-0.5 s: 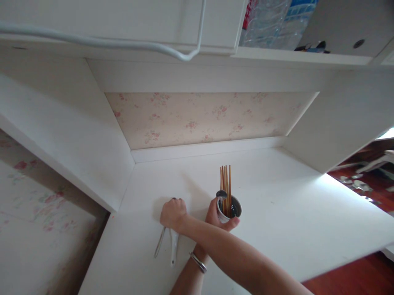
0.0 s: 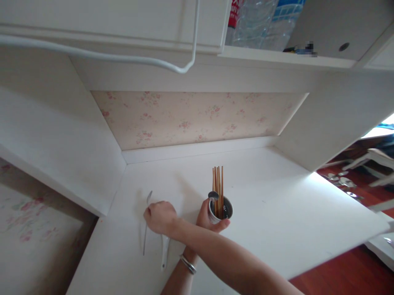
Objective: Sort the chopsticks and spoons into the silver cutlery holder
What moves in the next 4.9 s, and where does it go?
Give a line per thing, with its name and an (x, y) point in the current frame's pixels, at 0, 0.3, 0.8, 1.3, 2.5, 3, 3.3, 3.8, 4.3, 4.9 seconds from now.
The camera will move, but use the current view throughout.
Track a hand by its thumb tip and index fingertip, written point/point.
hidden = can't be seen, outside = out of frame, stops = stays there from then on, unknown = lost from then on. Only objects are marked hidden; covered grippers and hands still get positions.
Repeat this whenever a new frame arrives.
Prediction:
long thin metal spoon: (147, 224) (184, 199) (244, 190) (236, 188) (258, 185) stops
white ceramic spoon: (165, 249) (165, 249) (165, 249) (165, 249) (171, 230) (205, 187) (217, 198) (214, 204) (267, 172) (267, 172)
right hand: (147, 212)/(151, 215) (178, 202)/(172, 203) (240, 189)/(237, 197) (224, 195)/(220, 197) (217, 225)/(218, 197) unknown

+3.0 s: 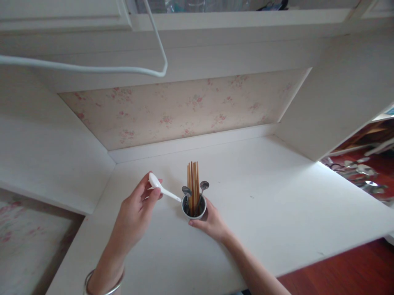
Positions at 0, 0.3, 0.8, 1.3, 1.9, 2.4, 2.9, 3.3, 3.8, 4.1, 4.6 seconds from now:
silver cutlery holder: (195, 208) (196, 207) (197, 208) (195, 208) (192, 208) (207, 201) (244, 172) stops
white ceramic spoon: (163, 188) (186, 198) (188, 203) (248, 166) stops
left hand: (160, 190)/(157, 177) (187, 202)/(182, 188) (187, 210)/(188, 194) (183, 206)/(184, 200) (182, 209)/(185, 211) (185, 212)/(188, 213) (184, 213)/(188, 214) (185, 212)/(188, 213) (185, 213)/(189, 214) (186, 213)/(190, 214) (181, 215)/(188, 213)

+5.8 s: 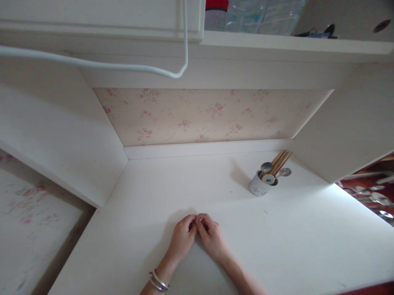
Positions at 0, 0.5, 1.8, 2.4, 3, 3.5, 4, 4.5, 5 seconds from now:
silver cutlery holder: (262, 184) (262, 184) (198, 257) (192, 266) outside (223, 262) (221, 252) (214, 241) (215, 241)
large metal spoon: (266, 168) (266, 168) (266, 168) (223, 201) (158, 252) (151, 214) (152, 202) (158, 196) (161, 193)
white ceramic spoon: (268, 179) (268, 179) (268, 179) (173, 212) (150, 208) (151, 167) (172, 167) (175, 166) (175, 166)
bunch of wooden chopsticks: (280, 163) (280, 163) (280, 163) (182, 228) (173, 244) (148, 212) hidden hidden hidden
left hand: (196, 221)/(202, 222) (198, 220)/(202, 221) (165, 201)/(172, 194) (170, 201)/(174, 202) (157, 194)/(155, 201) (159, 168)/(158, 168) (168, 170)/(170, 167) (172, 169)/(173, 166) (176, 169)/(173, 165)
right hand: (197, 220)/(195, 222) (201, 217)/(199, 219) (199, 273)/(197, 241) (192, 270)/(189, 256) outside (230, 253)/(210, 247) (227, 245)/(206, 243) (224, 245)/(203, 241) (223, 245)/(203, 244)

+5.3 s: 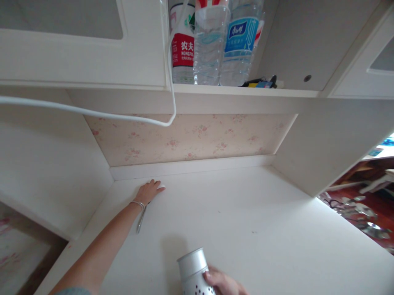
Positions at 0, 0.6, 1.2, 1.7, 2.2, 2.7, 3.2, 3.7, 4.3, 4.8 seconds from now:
silver cutlery holder: (196, 275) (196, 285) (195, 292) (196, 292) (196, 293) outside (197, 294) (196, 293) (196, 292) (196, 286)
bunch of wooden chopsticks: hidden (138, 207) (137, 201) (140, 197) (142, 203) (142, 201) (142, 203) (142, 204) (141, 206) (141, 207)
left hand: (163, 188)/(160, 184) (153, 182)/(155, 179) (137, 208)/(135, 210) (138, 197)/(137, 201) (144, 199)/(149, 199) (145, 199)/(150, 196) (141, 200)/(148, 198) (144, 196)/(149, 193) (153, 189)/(148, 191) (150, 185)/(148, 186)
right hand: (205, 277)/(185, 274) (204, 277)/(188, 273) (204, 284)/(187, 275) (204, 283)/(188, 274) (204, 285)/(189, 274) (205, 289)/(189, 276) (205, 288)/(187, 275) (205, 287)/(188, 275) (205, 285)/(188, 273) (205, 285)/(190, 266)

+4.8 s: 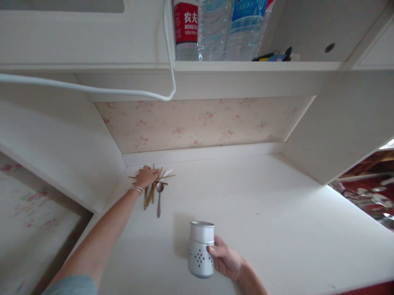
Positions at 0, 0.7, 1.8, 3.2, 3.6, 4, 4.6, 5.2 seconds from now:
silver cutlery holder: (201, 249) (181, 167) stops
large metal spoon: (159, 198) (159, 198) (159, 198) (159, 198) (159, 198) (159, 198) (159, 198) (158, 186)
left hand: (159, 170)/(157, 171) (163, 225)/(168, 215) (170, 203)/(175, 200) (190, 219)/(191, 224) (190, 219)/(191, 224) (190, 219)/(191, 224) (188, 216)/(190, 220) (170, 178)/(166, 168)
right hand: (209, 250)/(196, 236) (177, 174)/(184, 163) (194, 213)/(194, 215) (193, 221)/(193, 227) (193, 222)/(193, 226) (193, 221)/(193, 227) (192, 221)/(193, 227) (191, 214)/(193, 221)

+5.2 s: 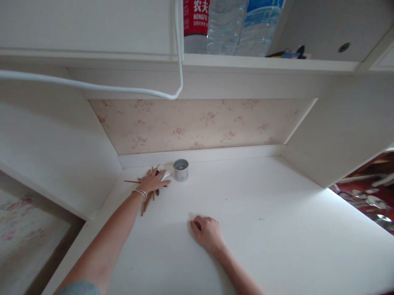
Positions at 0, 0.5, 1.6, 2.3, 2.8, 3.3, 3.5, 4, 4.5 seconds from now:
silver cutlery holder: (181, 170) (181, 170) (181, 170) (186, 176) (203, 210) stops
large metal spoon: (158, 190) hidden hidden (136, 254) (139, 248) (142, 242) stops
white ceramic spoon: (166, 175) (164, 181) (169, 215) (167, 212) stops
bunch of wooden chopsticks: (150, 190) (147, 195) (136, 231) (135, 230) (132, 234) (132, 239) (132, 239) (132, 239) (135, 233)
left hand: (170, 181)/(165, 171) (160, 188)/(161, 181) (160, 226)/(160, 208) (160, 224)/(161, 213) (165, 218)/(166, 210) (196, 236)/(194, 249) (195, 237)/(194, 249) (183, 240)/(183, 252) (135, 230)/(135, 227)
right hand: (193, 221)/(194, 228) (193, 221)/(195, 227) (186, 205)/(187, 195) (188, 182)/(188, 180) (206, 220)/(205, 216) (209, 230)/(208, 214) (201, 244)/(198, 244) (199, 245)/(195, 248) (199, 243)/(195, 247)

